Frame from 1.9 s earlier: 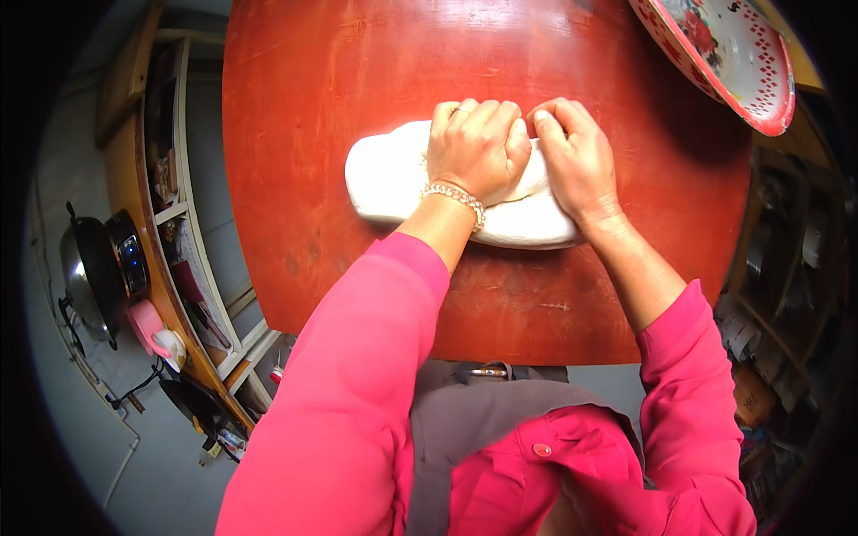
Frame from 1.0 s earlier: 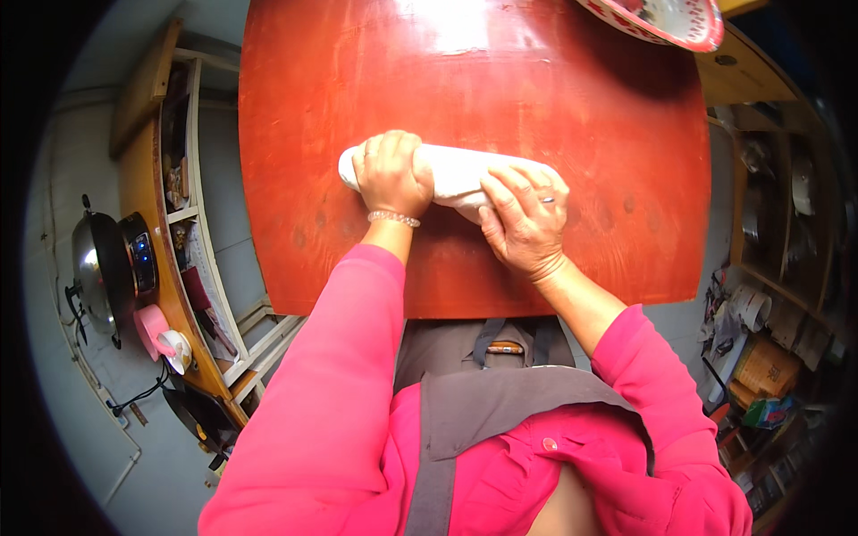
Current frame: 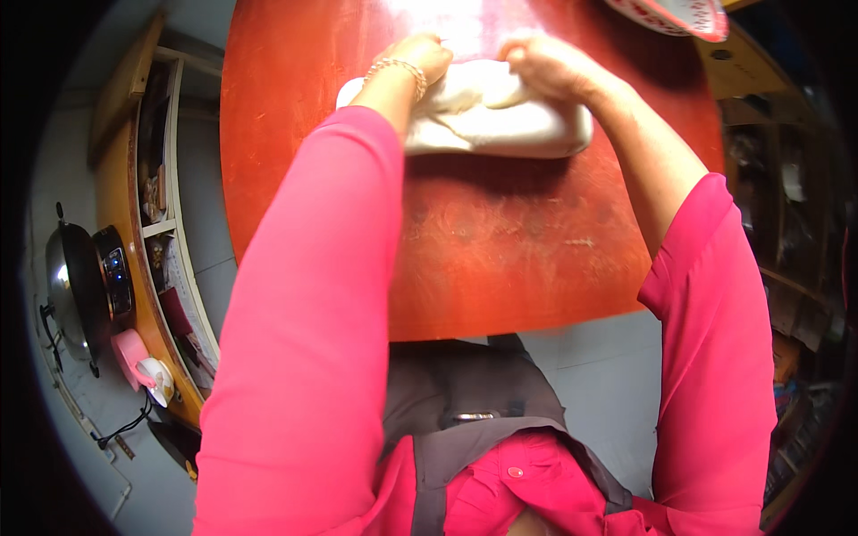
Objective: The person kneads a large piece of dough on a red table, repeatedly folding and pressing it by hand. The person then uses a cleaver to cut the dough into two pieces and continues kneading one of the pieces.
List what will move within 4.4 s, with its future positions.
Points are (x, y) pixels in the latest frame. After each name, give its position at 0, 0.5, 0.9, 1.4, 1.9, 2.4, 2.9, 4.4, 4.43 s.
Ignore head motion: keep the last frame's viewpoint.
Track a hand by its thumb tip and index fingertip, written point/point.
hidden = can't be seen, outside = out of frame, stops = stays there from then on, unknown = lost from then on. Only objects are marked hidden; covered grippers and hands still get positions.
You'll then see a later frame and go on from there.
white dough: (469, 110) (450, 169) (451, 115) (463, 95) (476, 152) (475, 97) (477, 90) (487, 98) (479, 106)
left hand: (452, 47)/(445, 57) (414, 162)/(409, 143) (409, 59)/(414, 68) (436, 33)/(427, 46) (551, 129)/(545, 124) (560, 75)/(548, 72) (525, 27)/(508, 29) (468, 20)/(456, 46) (462, 20)/(449, 53)
right hand: (507, 55)/(498, 57) (472, 182)/(479, 154) (478, 90)/(488, 93) (466, 26)/(475, 29) (550, 137)/(551, 124) (543, 74)/(546, 73) (524, 23)/(527, 10) (529, 59)/(530, 55) (533, 79)/(531, 73)

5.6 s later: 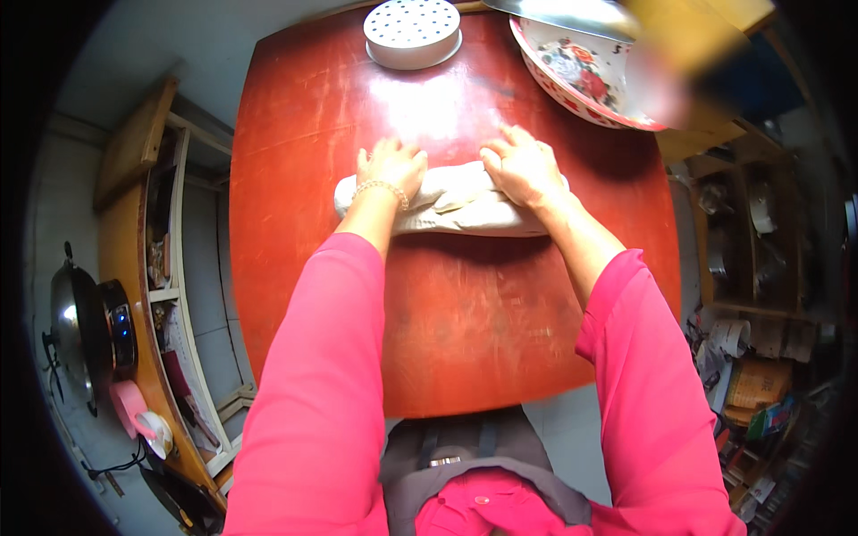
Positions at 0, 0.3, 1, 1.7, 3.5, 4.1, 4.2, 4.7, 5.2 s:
white dough: (452, 200) (453, 279) (451, 290) (410, 287) (456, 279) (463, 281) (465, 281) (460, 281) (505, 300)
cleaver with wooden handle: hidden hidden hidden hidden (481, 356) (478, 311) (481, 302) (493, 278) (586, 207)
left hand: (420, 143)/(410, 132) (423, 320)/(415, 272) (254, 297)/(306, 269) (188, 257)/(182, 255) (429, 289)/(431, 261) (441, 297)/(445, 280) (442, 297)/(445, 280) (431, 297)/(431, 278) (392, 316)/(418, 264)
right hand: (483, 159)/(486, 145) (503, 322)/(494, 286) (454, 284)/(454, 247) (325, 291)/(308, 271) (467, 427)/(492, 391) (477, 379)/(493, 358) (476, 366)/(493, 347) (511, 327)/(511, 319) (613, 275)/(604, 249)

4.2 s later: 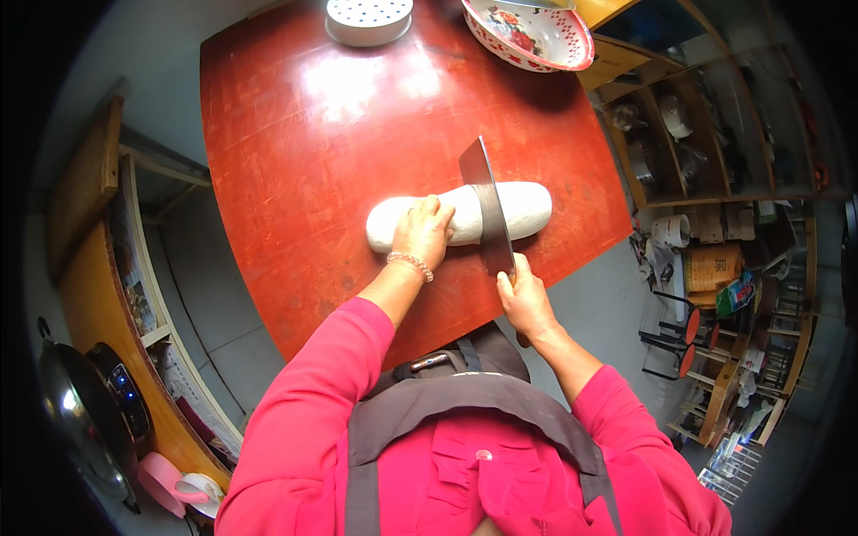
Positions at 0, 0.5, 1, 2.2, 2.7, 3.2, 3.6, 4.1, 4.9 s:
white dough: (460, 216) (455, 217) (494, 224) (484, 193) (445, 203) (441, 219) (445, 212) (459, 213) (450, 203)
elongated white dough piece: hidden hidden (409, 232) (344, 111) stops
cleaver with wooden handle: (492, 220) (506, 193) (542, 137) stops
left hand: (448, 232)/(448, 216) (439, 235)/(437, 218) (406, 264)/(422, 210) (439, 188)/(449, 185) (437, 205)/(394, 195) (425, 198)/(393, 175) (426, 170)/(415, 166) (465, 218)/(422, 168) (427, 170)/(407, 152)
right hand: (499, 275)/(505, 258) (527, 227)/(520, 225) (571, 185)/(561, 166) (521, 198)/(497, 173) (466, 156)/(461, 156) (420, 172)/(426, 165) (424, 135)/(427, 139) (432, 159)/(437, 160) (405, 141)/(416, 149)

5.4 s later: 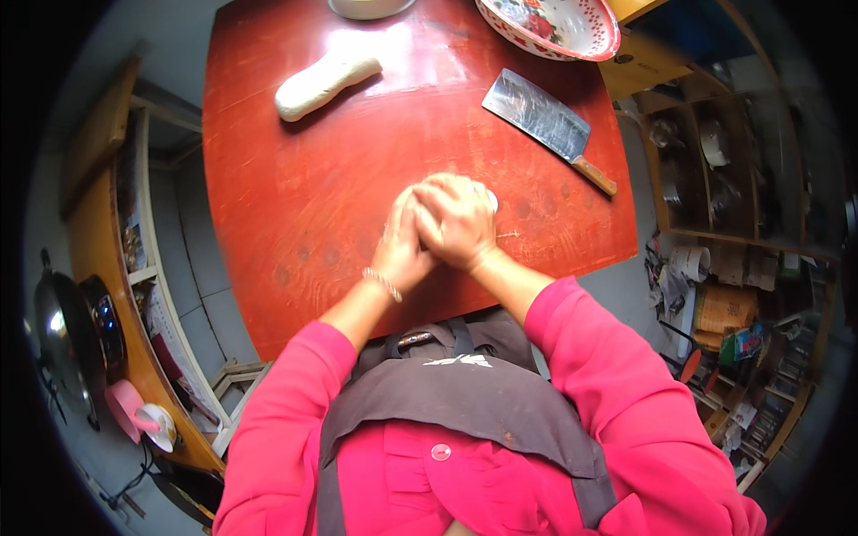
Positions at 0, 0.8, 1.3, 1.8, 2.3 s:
white dough: (456, 217) (441, 158) (458, 172) (423, 171) (417, 241)
left hand: (444, 235)/(422, 182) (431, 149)/(410, 111) (432, 196)/(418, 164) (427, 151)/(420, 130) (384, 243)/(368, 208)
right hand: (414, 205)/(418, 188) (390, 96)/(397, 104) (419, 176)/(420, 158) (391, 115)/(403, 119) (368, 218)/(373, 213)

